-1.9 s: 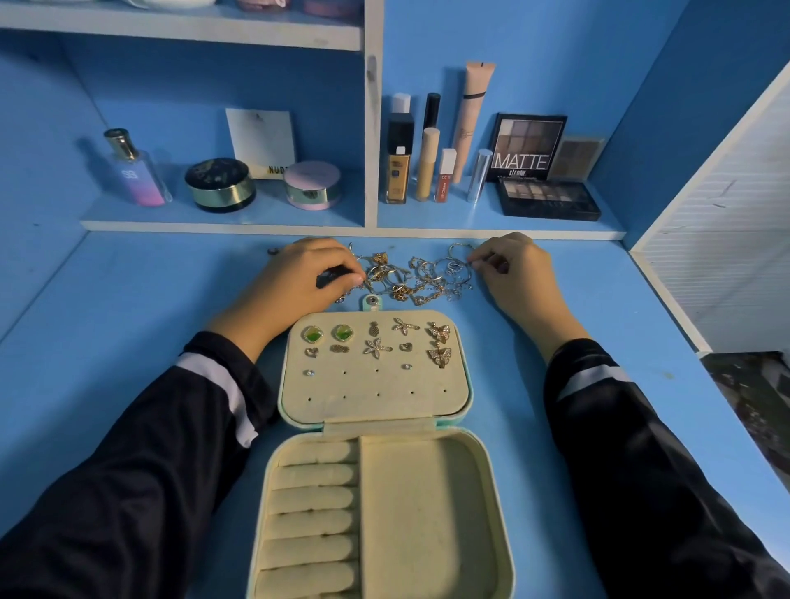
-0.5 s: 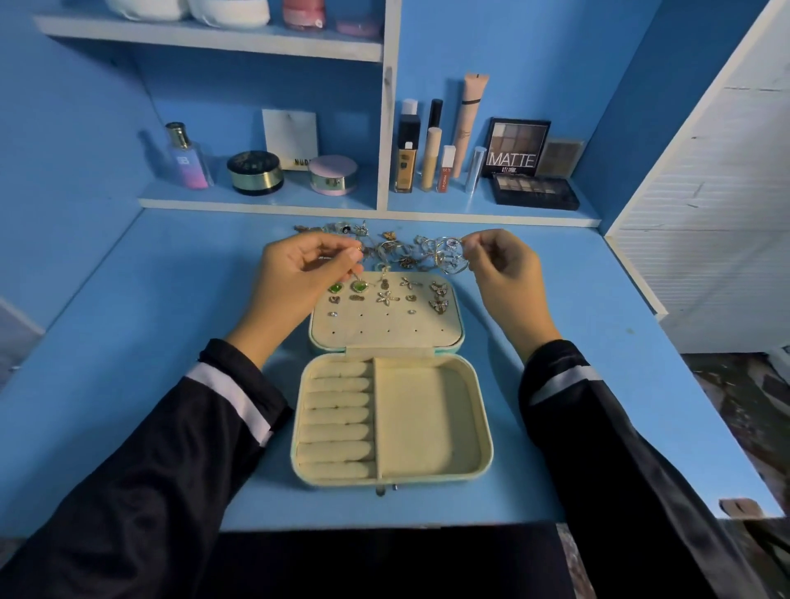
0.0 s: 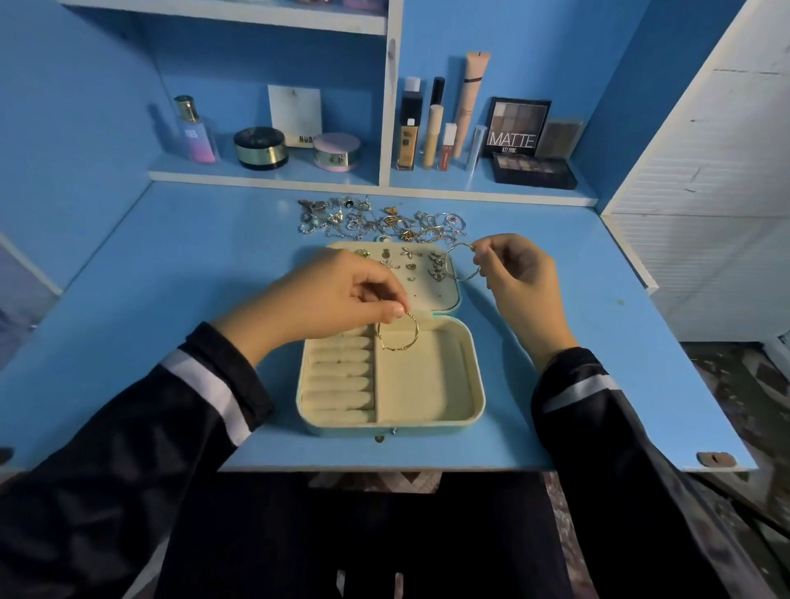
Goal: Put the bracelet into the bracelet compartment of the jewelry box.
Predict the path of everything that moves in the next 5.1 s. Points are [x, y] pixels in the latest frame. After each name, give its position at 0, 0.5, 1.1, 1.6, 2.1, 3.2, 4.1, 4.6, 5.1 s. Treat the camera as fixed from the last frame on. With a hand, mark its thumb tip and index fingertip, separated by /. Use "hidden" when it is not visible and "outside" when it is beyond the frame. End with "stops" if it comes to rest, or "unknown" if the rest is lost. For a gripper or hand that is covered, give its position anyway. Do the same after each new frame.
gold hoop bracelet: [463, 261] [459, 270] [452, 302] [438, 347] stops
left hand: [400, 311]/[410, 307] [407, 325]/[411, 329] [409, 324]/[418, 313] [385, 293]/[388, 269] [382, 293]/[389, 274] [376, 224]/[383, 218] [388, 215]/[389, 211] [383, 212]/[385, 216] [386, 203]/[386, 208]
right hand: [482, 246]/[472, 253] [478, 252]/[469, 260] [465, 281]/[460, 288] [440, 321]/[429, 326] [445, 323]/[424, 325] [474, 239]/[470, 236] [462, 213]/[455, 208] [459, 214]/[455, 210] [459, 223]/[457, 220]

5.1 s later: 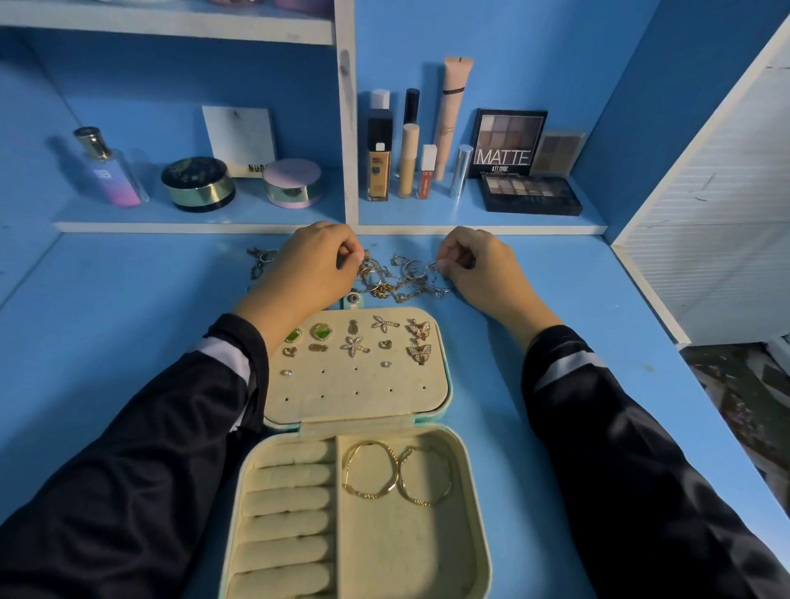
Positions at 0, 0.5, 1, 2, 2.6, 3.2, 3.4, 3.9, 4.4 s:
large silver hoop bracelet: [365, 268] [374, 254] [373, 244] [369, 247] [370, 253] [371, 252] [370, 249] [363, 251] [370, 397]
twisted silver hoop bracelet: [437, 272] [437, 261] [440, 247] [426, 272] [421, 271] [423, 268] [424, 256] [443, 250] [454, 291]
left hand: [354, 250]/[356, 254] [366, 233]/[373, 228] [360, 224]/[365, 221] [360, 224]/[367, 217] [361, 229]/[368, 222] [364, 231]/[369, 225] [362, 229]/[365, 222] [351, 227]/[354, 222] [364, 369]/[372, 361]
right hand: [445, 266]/[442, 265] [443, 248]/[444, 249] [452, 234]/[449, 234] [433, 256]/[434, 252] [440, 258]/[431, 251] [431, 252]/[433, 258] [438, 242]/[437, 246] [461, 241]/[458, 244] [478, 291]/[473, 292]

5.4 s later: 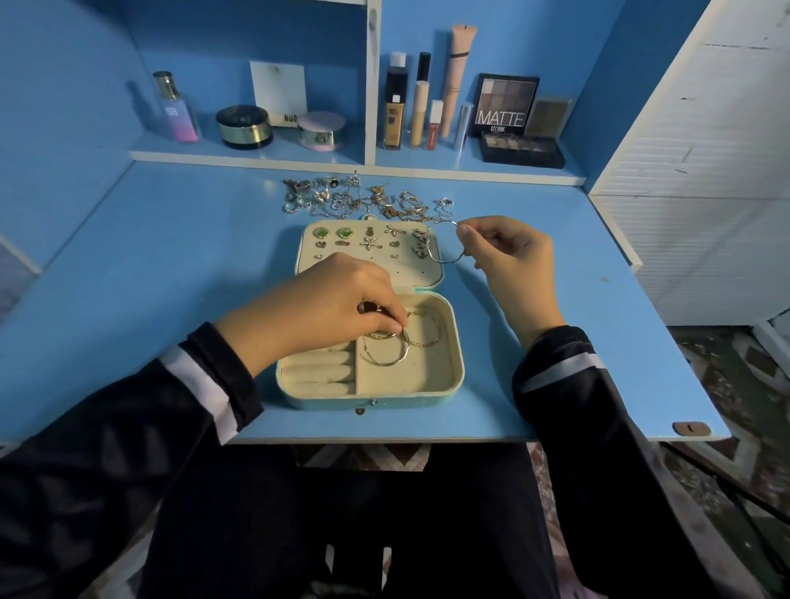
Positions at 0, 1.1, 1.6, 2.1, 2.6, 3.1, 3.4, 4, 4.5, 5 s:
twisted silver hoop bracelet: [446, 242] [419, 298] [422, 345] stops
left hand: [398, 329]/[408, 326] [367, 271]/[370, 241] [366, 272]/[365, 244] [367, 271]/[368, 245] [354, 193]/[361, 186] [378, 196]/[387, 190] [377, 201]/[386, 195] [376, 197]/[379, 201] [378, 197]/[381, 198] [380, 196]/[385, 187]
right hand: [464, 228]/[460, 230] [424, 275]/[424, 276] [413, 322]/[405, 322] [414, 324]/[404, 323] [454, 210]/[448, 207] [420, 204]/[417, 200] [420, 210]/[414, 204] [428, 195]/[422, 198] [432, 190]/[428, 192] [426, 201]/[420, 196]

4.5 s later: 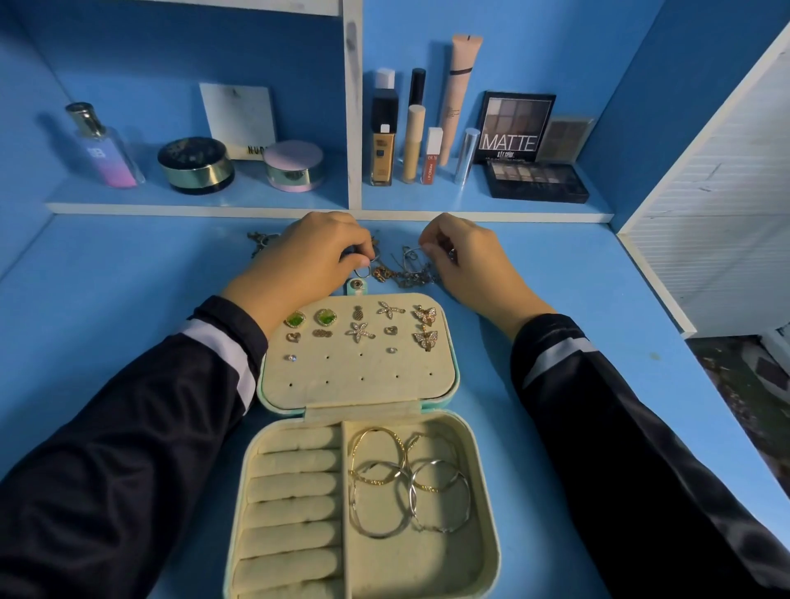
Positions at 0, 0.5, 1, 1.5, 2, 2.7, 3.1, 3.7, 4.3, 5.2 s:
small open silver hoop: hidden hidden [366, 252] [369, 242] [367, 242] [360, 253] [371, 343] [391, 533] [387, 551] [387, 551]
small open silver hoop: [413, 257] [412, 257] [414, 258] [415, 260] [421, 252] [429, 250] [437, 294] [446, 355] [444, 395] [441, 533]
left hand: [366, 254]/[370, 253] [369, 253]/[375, 239] [369, 246]/[369, 247] [362, 226]/[363, 229] [363, 227]/[371, 218] [346, 245]/[357, 231] [358, 336]/[374, 323] [404, 520]/[431, 527] [408, 541]/[428, 535] [366, 418]/[378, 348]
right hand: [433, 243]/[428, 245] [426, 255]/[419, 248] [432, 256]/[419, 253] [432, 254]/[422, 257] [434, 238]/[424, 238] [447, 248]/[444, 242] [460, 297]/[453, 288] [465, 354]/[461, 348] [464, 391]/[456, 384] [440, 508]/[417, 512]

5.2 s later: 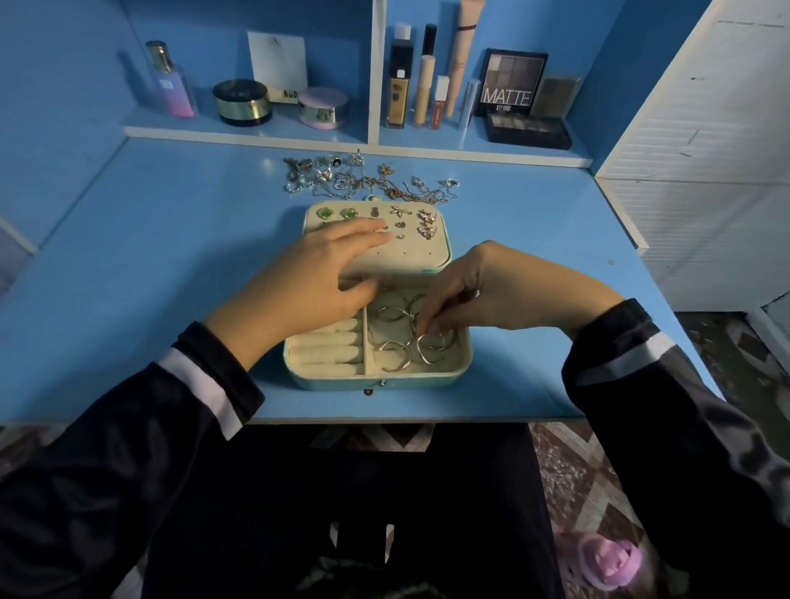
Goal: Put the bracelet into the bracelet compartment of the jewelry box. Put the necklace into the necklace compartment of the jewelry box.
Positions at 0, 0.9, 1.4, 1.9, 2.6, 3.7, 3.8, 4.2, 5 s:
left hand: [380, 274]/[391, 228] [349, 229]/[355, 205] [320, 209]/[335, 192] [310, 203]/[332, 199] [312, 199]/[333, 192] [302, 172]/[324, 165] [301, 183]/[323, 173] [296, 226]/[332, 220] [304, 309]/[297, 256]
right hand: [432, 328]/[415, 326] [440, 252]/[434, 235] [432, 208]/[423, 200] [446, 208]/[422, 203] [442, 207]/[426, 198] [468, 177]/[458, 174] [466, 186]/[460, 185] [472, 231]/[467, 230] [456, 343]/[449, 274]

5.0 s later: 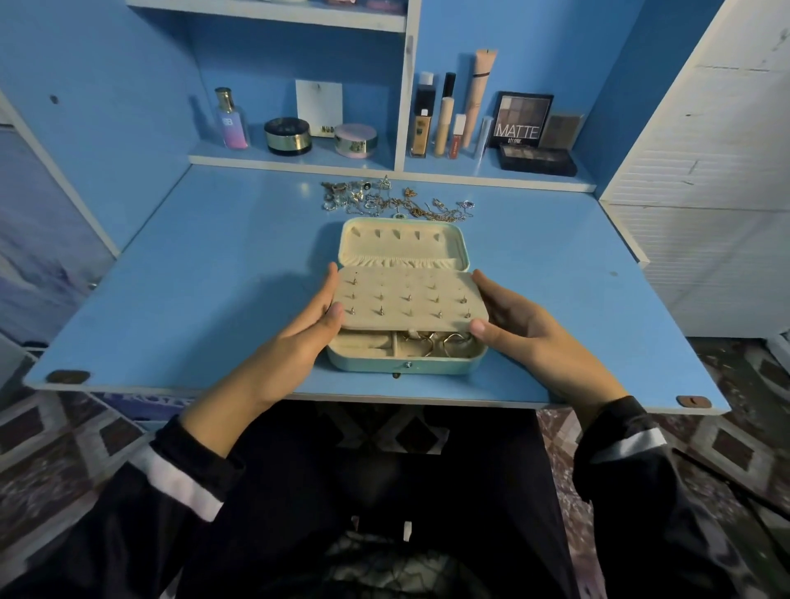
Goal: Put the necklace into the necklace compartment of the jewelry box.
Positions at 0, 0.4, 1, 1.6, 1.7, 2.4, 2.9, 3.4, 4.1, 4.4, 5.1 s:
silver chain necklace with pendant: [453, 203] [453, 203] [453, 203] [453, 203] [453, 203] [458, 201] [440, 167] [441, 163] [449, 154] [447, 149] [444, 146]
left hand: [347, 298]/[340, 258] [348, 296]/[344, 252] [350, 247]/[348, 222] [371, 200]/[380, 185] [374, 196]/[383, 182] [383, 195]/[391, 179] [418, 177]/[425, 159] [442, 198]/[445, 188] [426, 199]/[432, 188] [408, 195]/[414, 188] [371, 182]/[372, 179]
right hand: [474, 332]/[468, 276] [470, 333]/[465, 271] [482, 260]/[474, 253] [468, 204]/[467, 196] [471, 200]/[468, 193] [476, 200]/[474, 197] [449, 159]/[451, 157] [450, 140]/[453, 138] [475, 125]/[480, 123] [482, 121]/[489, 116] [510, 121]/[515, 117]

